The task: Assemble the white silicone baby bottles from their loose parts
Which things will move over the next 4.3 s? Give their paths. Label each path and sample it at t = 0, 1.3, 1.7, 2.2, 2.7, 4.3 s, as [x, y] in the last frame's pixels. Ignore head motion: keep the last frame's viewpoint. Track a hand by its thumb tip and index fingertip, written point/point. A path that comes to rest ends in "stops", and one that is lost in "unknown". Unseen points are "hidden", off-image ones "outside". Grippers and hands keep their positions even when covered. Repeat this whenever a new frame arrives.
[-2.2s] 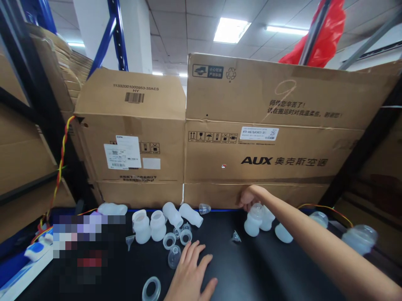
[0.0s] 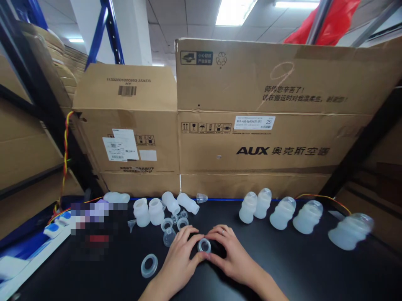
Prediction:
translucent screw collar ring: [204, 246] [205, 246] [205, 246] [209, 251] [212, 238] [213, 243]
clear silicone nipple: hidden hidden hidden [209, 252] [212, 237] [213, 237]
white silicone bottle body: [156, 212] [156, 212] [156, 212] [156, 212] [156, 212] [212, 258]
left hand: [205, 255]/[205, 240] [205, 256]/[207, 242] [206, 255]/[207, 243] [208, 257]/[212, 248] [179, 225]/[176, 211] [207, 261]/[203, 245]
right hand: [206, 258]/[204, 242] [208, 246]/[206, 247] [211, 244]/[208, 246] [216, 243]/[213, 248] [219, 232]/[215, 233] [218, 245]/[215, 229]

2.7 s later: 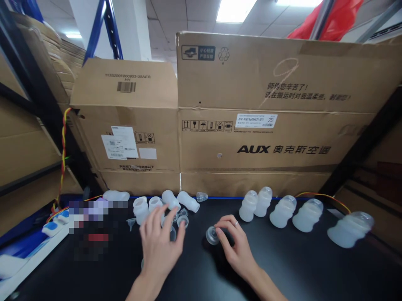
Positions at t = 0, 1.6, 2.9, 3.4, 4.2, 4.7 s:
translucent screw collar ring: [212, 236] [213, 241] [213, 245] [216, 247] [210, 240] [204, 231]
clear silicone nipple: [212, 235] [214, 235] [214, 240] [216, 243] [210, 236] [204, 227]
white silicone bottle body: [155, 207] [214, 254] [212, 255] [214, 257] [210, 250] [204, 242]
left hand: [179, 223]/[177, 209] [208, 259]/[203, 243] [210, 257]/[198, 255] [214, 260]/[200, 258] [207, 249]/[198, 251] unknown
right hand: [220, 230]/[215, 231] [219, 242]/[215, 227] [214, 256]/[218, 218] [217, 254]/[218, 222] [213, 245]/[219, 216] [211, 240]/[213, 219]

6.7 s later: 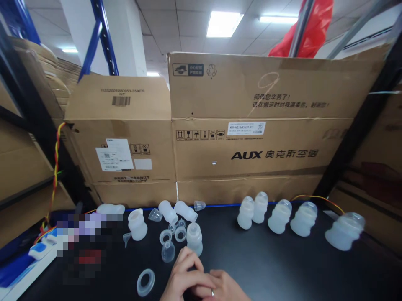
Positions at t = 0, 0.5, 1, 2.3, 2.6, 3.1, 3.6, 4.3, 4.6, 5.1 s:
translucent screw collar ring: [194, 232] [194, 232] [194, 232] [181, 240] [183, 245] [205, 255] [209, 230] [233, 210] [237, 205] [237, 205]
white silicone bottle body: [195, 243] [195, 243] [195, 243] [201, 244] [202, 247] [204, 266] [210, 241] [231, 221] [235, 216] [235, 216]
clear dome bottle cap: [168, 253] [168, 249] [168, 245] [171, 241] [177, 245] [207, 248] [209, 224] [234, 206] [238, 200] [238, 200]
translucent screw collar ring: [180, 234] [180, 234] [180, 234] [180, 234] [180, 234] [180, 234] [180, 234] [190, 236] [198, 245] [194, 240]
left hand: [214, 300]/[216, 286] [194, 270]/[201, 254] [166, 247]/[165, 239] [174, 241]/[177, 232] [178, 238]/[179, 249] [206, 276]/[202, 248] [201, 256]/[198, 238] [190, 255]/[193, 246] [193, 258]/[198, 252] [192, 257]/[198, 246]
right hand: [189, 295]/[197, 300] [195, 286]/[191, 289] [199, 256]/[201, 232] [210, 258]/[207, 237] [212, 261]/[207, 242] [197, 278]/[201, 257] [212, 251]/[209, 235] [225, 241]/[225, 236] [227, 239]/[229, 226] [210, 258]/[201, 237]

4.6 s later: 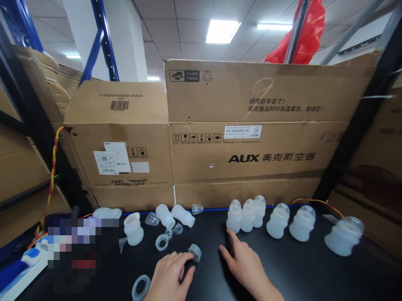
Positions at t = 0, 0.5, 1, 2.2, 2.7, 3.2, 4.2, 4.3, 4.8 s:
translucent screw collar ring: [195, 253] [190, 247] [189, 248] hidden [194, 253] [198, 252] [202, 248] [201, 253] [192, 261]
clear silicone nipple: [169, 233] [169, 233] [169, 233] [169, 233] [169, 233] [169, 233] [194, 262] stops
translucent screw collar ring: [162, 242] [162, 242] [162, 242] [163, 243] [182, 261] [174, 255] [161, 244] stops
left hand: [190, 267]/[194, 261] [188, 265]/[195, 253] [188, 268]/[197, 254] [165, 245]/[167, 228] [182, 264]/[191, 250] [174, 243]/[176, 231] [189, 258]/[193, 258] [187, 257]/[190, 257] [189, 258]/[194, 255]
right hand: [225, 246]/[227, 233] [207, 267]/[198, 244] [204, 270]/[193, 245] [203, 269]/[193, 255] [201, 266]/[192, 242] [200, 262]/[199, 245] [206, 260]/[202, 243] [205, 263]/[201, 246] [195, 272]/[191, 257]

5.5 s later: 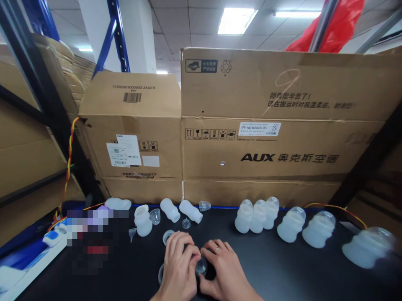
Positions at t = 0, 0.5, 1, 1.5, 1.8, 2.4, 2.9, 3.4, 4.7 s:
translucent screw collar ring: [200, 265] [202, 260] [207, 249] [226, 228] [215, 246] [213, 255] [217, 264] [209, 243] [217, 255]
clear silicone nipple: [200, 265] [202, 259] [207, 247] [230, 223] [218, 242] [214, 251] [219, 260] [210, 237] [222, 254]
white silicone bottle body: [170, 210] [170, 209] [181, 216] [207, 255] [209, 260] [211, 268] [216, 282] [208, 258] [204, 259]
left hand: [190, 254]/[198, 258] [172, 224]/[182, 216] [183, 220]/[182, 211] [209, 258]/[207, 243] [214, 261]/[215, 247] [216, 275]/[219, 253] [220, 287]/[223, 261] [213, 260]/[213, 240] [214, 265]/[216, 245]
right hand: [204, 276]/[199, 264] [207, 271]/[203, 258] [210, 257]/[209, 247] [228, 232]/[224, 225] [220, 253]/[216, 237] [223, 266]/[211, 244] [228, 259]/[212, 253] [228, 243]/[219, 249] [218, 263]/[214, 240]

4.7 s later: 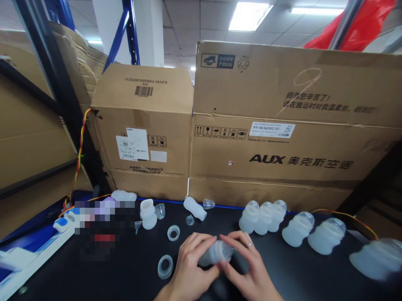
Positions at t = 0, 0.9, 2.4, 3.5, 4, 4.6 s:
translucent screw collar ring: [222, 252] hidden [217, 252] [213, 241] [215, 238] [219, 235]
clear silicone nipple: [227, 252] hidden [218, 248] [213, 236] hidden hidden
white silicone bottle body: [209, 255] [221, 259] [214, 262] [212, 253] [213, 252] [214, 247]
clear dome bottle cap: [209, 204] [209, 204] [206, 207] [224, 226] [216, 234] [221, 229]
left hand: [219, 262]/[221, 242] [217, 261]/[224, 250] [211, 278]/[210, 234] [210, 259]/[207, 235] [211, 257]/[212, 238] [209, 257]/[213, 232]
right hand: [223, 260]/[220, 237] [223, 241]/[236, 264] [211, 219]/[207, 206] [235, 216]/[218, 217] [220, 222]/[208, 222] [226, 219]/[220, 222]

